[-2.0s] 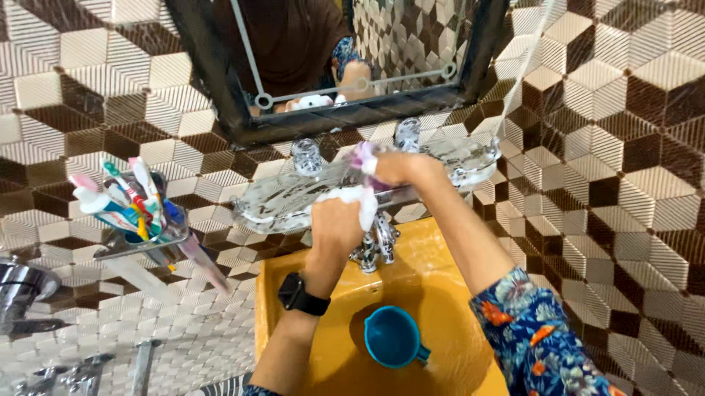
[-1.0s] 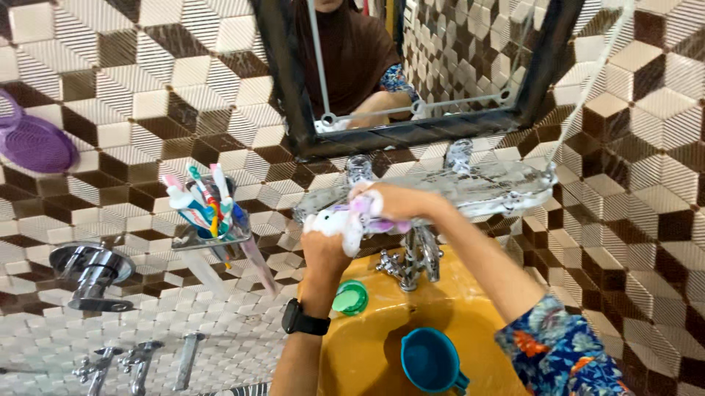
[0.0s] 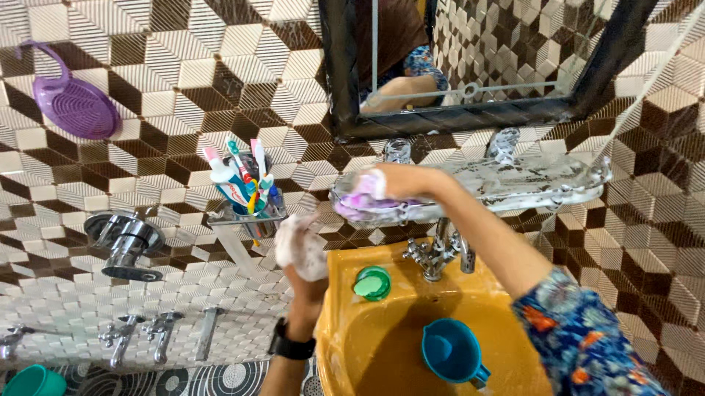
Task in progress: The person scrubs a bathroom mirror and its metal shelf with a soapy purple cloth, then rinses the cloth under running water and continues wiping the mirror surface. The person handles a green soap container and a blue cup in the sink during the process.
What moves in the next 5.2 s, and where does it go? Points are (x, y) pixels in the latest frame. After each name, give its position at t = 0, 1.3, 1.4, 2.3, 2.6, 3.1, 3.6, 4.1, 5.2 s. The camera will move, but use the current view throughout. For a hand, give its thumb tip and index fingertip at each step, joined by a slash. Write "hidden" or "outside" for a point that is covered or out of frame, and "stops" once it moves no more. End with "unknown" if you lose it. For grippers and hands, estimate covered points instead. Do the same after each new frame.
purple cloth: (363, 200) (336, 191) (326, 186) (485, 159) (599, 159) (455, 309) (447, 303) (451, 302) (455, 303)
chrome cross tap handle: (416, 252) (416, 252) (416, 252) (416, 252) (416, 252) (416, 252) (421, 230) stops
left hand: (321, 246)/(314, 220) (323, 232)/(317, 214) (322, 226)/(324, 202) (409, 213)/(407, 187) (404, 279)/(404, 251) (409, 267)/(409, 258) (416, 234)/(411, 227) (414, 235)/(403, 224) (413, 240)/(411, 231)
right hand: (361, 208)/(356, 200) (343, 197)/(338, 192) (337, 193)/(331, 174) (491, 179)/(486, 170) (596, 161)/(592, 149) (467, 299)/(448, 294) (460, 296)/(440, 292) (464, 294)/(446, 289) (467, 297)/(450, 290)

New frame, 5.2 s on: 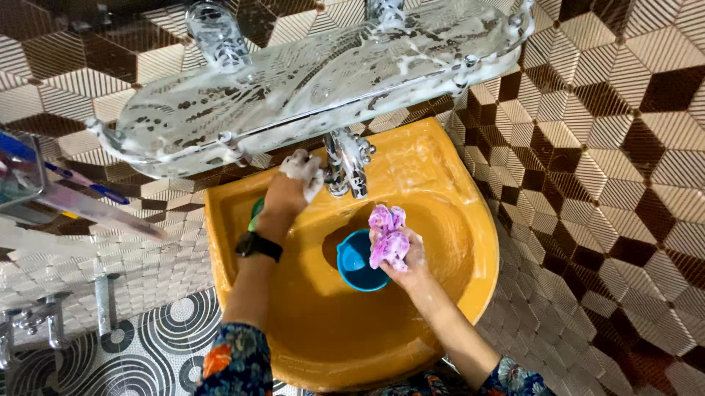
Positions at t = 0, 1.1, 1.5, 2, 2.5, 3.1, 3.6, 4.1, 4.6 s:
purple cloth: (388, 236) (389, 241) (380, 231) (372, 216) (384, 213) (392, 215) (362, 260) (368, 228) (363, 221)
left hand: (321, 176)/(318, 164) (324, 180)/(329, 170) (359, 219)/(327, 199) (371, 225)/(372, 214) (385, 225)/(376, 205) (388, 228)/(385, 221) (360, 230)/(369, 231) (354, 208)/(359, 199) (350, 213)/(367, 210)
right hand: (400, 227)/(381, 222) (402, 230)/(384, 227) (398, 218)/(380, 214) (378, 162)/(367, 143) (373, 165)/(363, 154) (380, 168)/(370, 166) (361, 234)/(355, 232) (374, 204)/(352, 207) (367, 226)/(365, 214)

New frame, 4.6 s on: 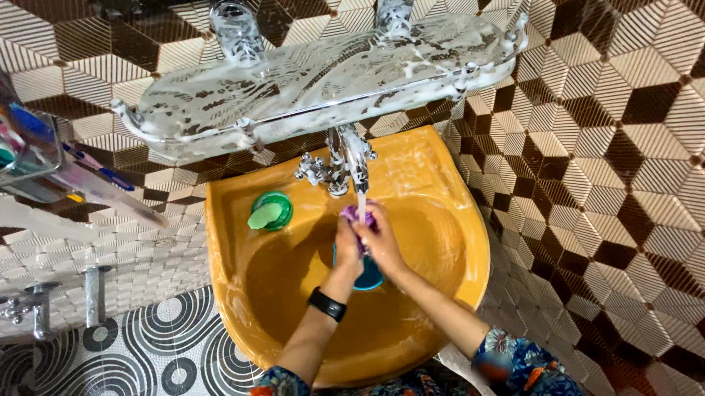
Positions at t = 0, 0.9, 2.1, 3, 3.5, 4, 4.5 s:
purple cloth: (357, 220) (340, 229) (362, 242) (374, 225) (360, 220) (367, 244) (357, 237)
left hand: (345, 213)/(362, 210) (348, 224)/(365, 233) (367, 238)/(363, 222) (383, 224)/(376, 225) (369, 205)/(365, 217) (339, 227)/(346, 226) (337, 235)/(356, 230)
right hand: (361, 224)/(360, 213) (344, 214)/(345, 216) (334, 183)/(331, 188) (367, 164)/(359, 140) (354, 153)/(360, 135) (383, 224)/(361, 219) (358, 208)/(354, 203)

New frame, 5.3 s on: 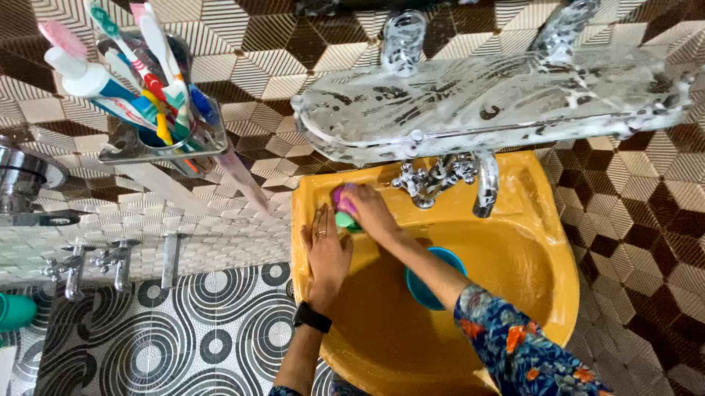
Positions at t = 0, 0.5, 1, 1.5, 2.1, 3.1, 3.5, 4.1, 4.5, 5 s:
purple cloth: (346, 199) (340, 199) (344, 208) (361, 192) (470, 225) (482, 127) (605, 99) (413, 128) (357, 135) (630, 92)
left hand: (349, 237)/(329, 208) (362, 235)/(327, 203) (365, 236)/(326, 199) (363, 234)/(320, 198) (343, 251)/(341, 217) (479, 73)/(417, 87) (478, 77)/(415, 97) (435, 100)/(369, 4) (260, 87)/(255, 5) (376, 78)/(390, 53)
right hand: (345, 204)/(343, 193) (351, 206)/(349, 193) (354, 215)/(353, 209) (364, 184)/(355, 183) (496, 202)/(469, 184) (486, 135)/(474, 119) (606, 108)/(592, 99) (394, 114)/(383, 101) (352, 146)/(345, 139) (616, 79)/(602, 87)

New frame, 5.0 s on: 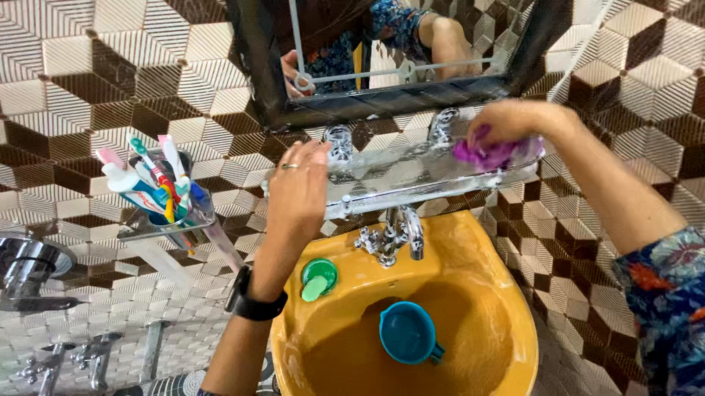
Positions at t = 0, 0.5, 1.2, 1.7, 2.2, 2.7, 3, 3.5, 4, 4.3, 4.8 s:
purple cloth: (488, 152) (449, 175) (442, 187) (449, 132) (447, 148) (501, 161) (502, 157) (454, 144) (424, 124) (423, 193) (413, 191)
left hand: (317, 159)/(327, 145) (368, 167)/(362, 181) (362, 168)/(354, 192) (361, 166)/(355, 191) (360, 166)/(353, 191) (362, 169)/(355, 193) (364, 170)/(355, 196) (362, 170)/(353, 195) (359, 168)/(351, 191) stops
right hand: (476, 145)/(473, 150) (393, 193)/(399, 192) (396, 185)/(403, 179) (445, 138)/(454, 120) (438, 156)/(437, 144) (474, 147)/(479, 146) (472, 145)/(483, 154) (459, 157)/(461, 139) (428, 84)/(417, 89) (410, 179)/(419, 174) (387, 182)/(397, 183)

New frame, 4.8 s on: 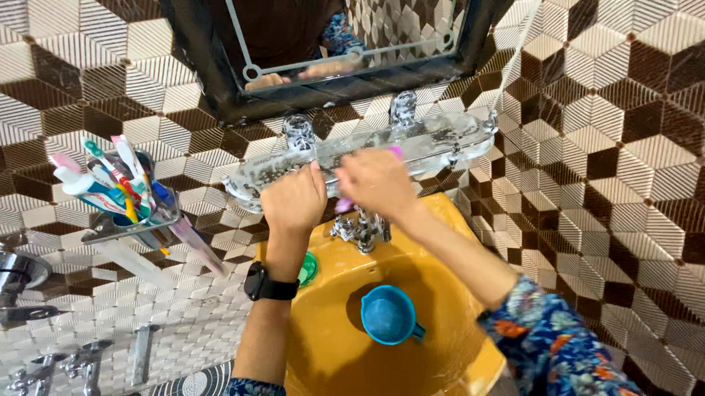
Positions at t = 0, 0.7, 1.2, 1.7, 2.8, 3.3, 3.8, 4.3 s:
purple cloth: (369, 179) (421, 161) (405, 168) (374, 133) (395, 227) (366, 188) (381, 187) (487, 168)
left hand: (314, 164)/(310, 183) (311, 162)/(310, 181) (317, 165)/(309, 176) (401, 159)/(360, 121) (384, 220)/(368, 179) (346, 219)/(340, 187) (355, 215)/(350, 183) (385, 207)/(381, 176)
right hand: (343, 173)/(354, 173) (395, 158)/(399, 152) (393, 148)/(401, 154) (393, 110)/(373, 106) (394, 204)/(388, 195) (371, 205)/(364, 191) (382, 204)/(371, 189) (484, 163)/(491, 152)

